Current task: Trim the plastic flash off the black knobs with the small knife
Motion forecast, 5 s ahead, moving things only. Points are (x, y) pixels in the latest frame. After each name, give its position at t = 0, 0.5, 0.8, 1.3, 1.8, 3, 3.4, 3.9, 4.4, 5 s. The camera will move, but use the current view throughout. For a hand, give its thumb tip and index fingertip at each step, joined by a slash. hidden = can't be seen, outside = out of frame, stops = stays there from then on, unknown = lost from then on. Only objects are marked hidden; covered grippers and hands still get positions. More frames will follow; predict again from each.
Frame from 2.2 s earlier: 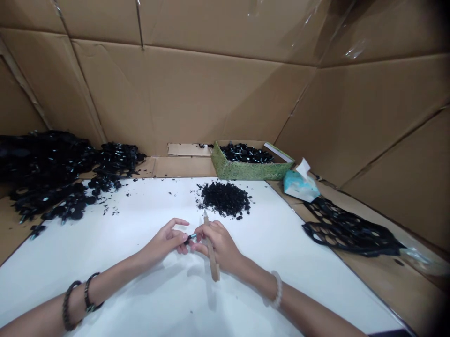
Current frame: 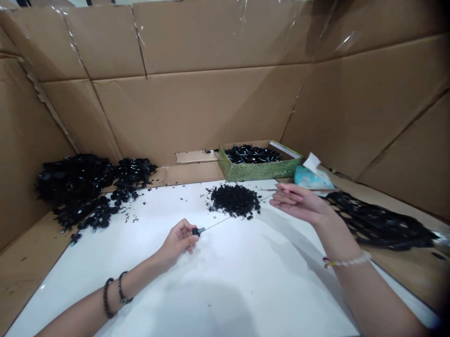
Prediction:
small knife with tan handle: (299, 190) (227, 249) (223, 253) (228, 247) (221, 248) (225, 243) (237, 227) (236, 218) (223, 238) (220, 243)
black knob with metal stud: (197, 231) (202, 238) (202, 238) (200, 235) (200, 238) (208, 250) (200, 237) (198, 234) (205, 242) (204, 242)
left hand: (199, 235)/(192, 231) (202, 236)/(199, 237) (202, 237)/(199, 239) (199, 229)/(198, 238) (199, 230)/(199, 239) (210, 254)/(205, 249) (204, 242)/(197, 239) (197, 232)/(197, 238) (202, 238)/(208, 242) (203, 240)/(203, 243)
right hand: (272, 188)/(287, 197) (207, 244)/(211, 244) (202, 254)/(210, 252) (206, 255)/(215, 240) (207, 243)/(204, 233) (211, 236)/(218, 240) (223, 219)/(229, 226) (224, 217)/(232, 222) (208, 233)/(209, 232) (206, 243)/(205, 237)

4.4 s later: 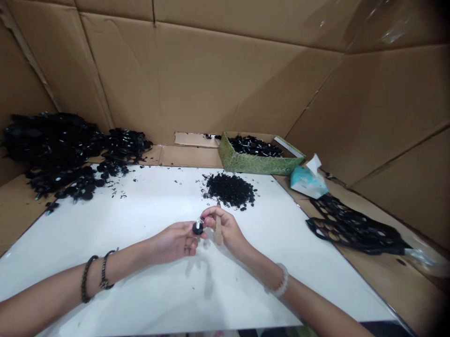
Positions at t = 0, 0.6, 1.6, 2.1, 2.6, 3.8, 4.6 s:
small knife with tan handle: (219, 225) (214, 229) (217, 232) (214, 235) (225, 220) (359, 204) (220, 230)
black knob with metal stud: (198, 227) (197, 227) (200, 232) (195, 228) (187, 215) (353, 178) hidden
left hand: (196, 223)/(202, 227) (197, 224)/(196, 228) (199, 227)/(203, 223) (197, 230)/(199, 224) (188, 213)/(190, 213) (192, 222)/(198, 226) (197, 229)/(196, 235)
right hand: (204, 218)/(203, 218) (199, 228)/(198, 222) (203, 228)/(206, 230) (203, 230)/(208, 233) (216, 214)/(211, 214) (352, 161)/(332, 156) (215, 223)/(208, 223)

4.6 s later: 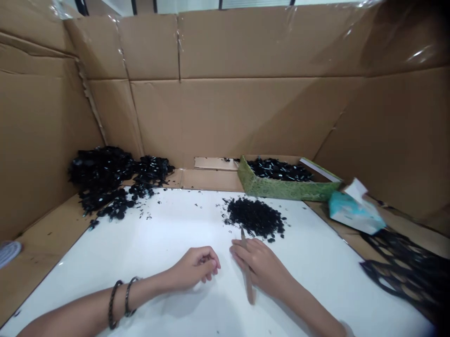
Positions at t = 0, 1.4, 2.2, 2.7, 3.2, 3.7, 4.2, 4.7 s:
small knife with tan handle: (247, 266) (248, 271) (246, 272) (241, 273) (241, 268) (234, 277) (235, 279) (238, 276)
black knob with metal stud: hidden hidden (215, 258) (218, 261) (219, 260) (219, 271) (218, 271) (219, 264)
left hand: (220, 261)/(219, 268) (136, 201)/(131, 199) (218, 266)/(216, 255) (220, 253)/(215, 256) (224, 267)/(215, 258) (225, 280)/(213, 269) (226, 279)/(212, 268) (226, 271)/(212, 263)
right hand: (240, 257)/(232, 255) (241, 259)/(233, 256) (233, 263)/(229, 256) (227, 265)/(225, 261) (232, 264)/(228, 264) (230, 273)/(228, 280) (233, 274)/(226, 280) (234, 270)/(226, 273)

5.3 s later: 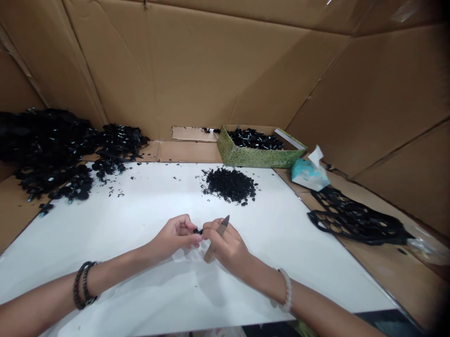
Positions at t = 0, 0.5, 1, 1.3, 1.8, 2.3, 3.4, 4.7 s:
small knife with tan handle: (217, 239) (224, 242) (217, 241) (219, 241) (243, 271) (231, 268) (226, 273) (230, 249)
black knob with metal stud: (198, 232) (200, 233) (197, 231) (197, 231) (194, 225) stops
left hand: (203, 236)/(191, 231) (202, 233)/(192, 233) (200, 230)/(190, 231) (198, 224)/(190, 232) (195, 217)/(189, 228) (194, 214)/(190, 228) (196, 221)/(191, 230) (195, 230)/(190, 220)
right hand: (210, 233)/(204, 241) (212, 235)/(208, 238) (209, 233)/(206, 238) (210, 234)/(205, 238) (227, 252)/(214, 245) (215, 244)/(211, 251) (212, 245)/(207, 254) (215, 226)/(205, 221)

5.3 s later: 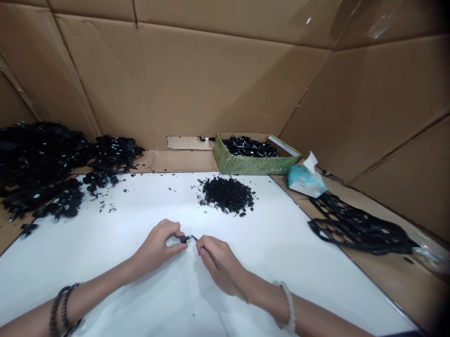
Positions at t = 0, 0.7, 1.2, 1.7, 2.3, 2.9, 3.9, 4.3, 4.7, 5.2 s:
small knife with tan handle: (221, 268) (217, 283) (219, 281) (225, 265) (225, 257) (215, 270) (215, 277) (229, 253) (212, 258) (218, 270)
black knob with metal stud: (184, 240) (184, 242) (184, 242) (184, 242) (183, 243) (183, 243) (180, 236) (184, 232) (190, 243) (192, 252)
left hand: (185, 243)/(179, 243) (182, 246)/(178, 245) (183, 246)/(178, 245) (183, 246)/(183, 244) (183, 247)/(186, 241) (182, 248)/(185, 241) (180, 241)/(180, 236) (186, 232)/(179, 235) (191, 246)/(184, 246) (196, 255)/(184, 254)
right hand: (203, 249)/(201, 258) (201, 260)/(197, 265) (202, 258)/(199, 264) (202, 249)/(205, 261) (202, 248)/(205, 262) (198, 256)/(200, 268) (198, 262)/(199, 274) (215, 234)/(204, 227) (200, 247)/(193, 243) (203, 253)/(210, 266)

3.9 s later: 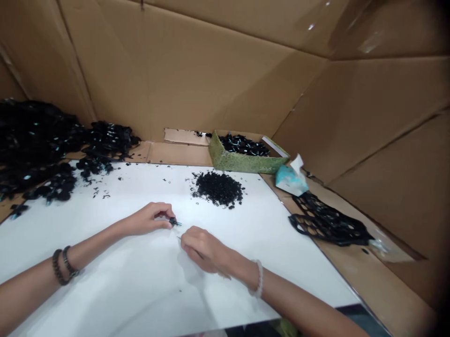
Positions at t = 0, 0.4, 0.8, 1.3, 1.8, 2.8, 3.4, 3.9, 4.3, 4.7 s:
small knife with tan handle: (204, 257) (218, 238) (203, 242) (207, 251) (210, 257) (215, 237) (213, 239) (212, 239) (211, 243) (225, 249)
black knob with metal stud: (174, 222) (178, 219) (183, 228) (185, 235) (179, 228) (177, 220) (182, 224) (184, 228) (185, 229) (184, 225)
left hand: (174, 226)/(174, 222) (180, 218)/(173, 221) (184, 231)/(178, 231) (188, 238)/(177, 237) (178, 221)/(172, 234) (176, 212)/(178, 224) (180, 219)/(180, 218) (185, 232)/(188, 222) (185, 232)/(187, 212) (183, 221)/(185, 225)
right hand: (190, 245)/(189, 255) (207, 221)/(197, 214) (192, 232)/(186, 228) (195, 237)/(200, 248) (196, 250)/(196, 252) (205, 218)/(199, 215) (201, 221)/(195, 219) (196, 226)/(194, 227) (194, 228)/(194, 233) (213, 232)/(201, 221)

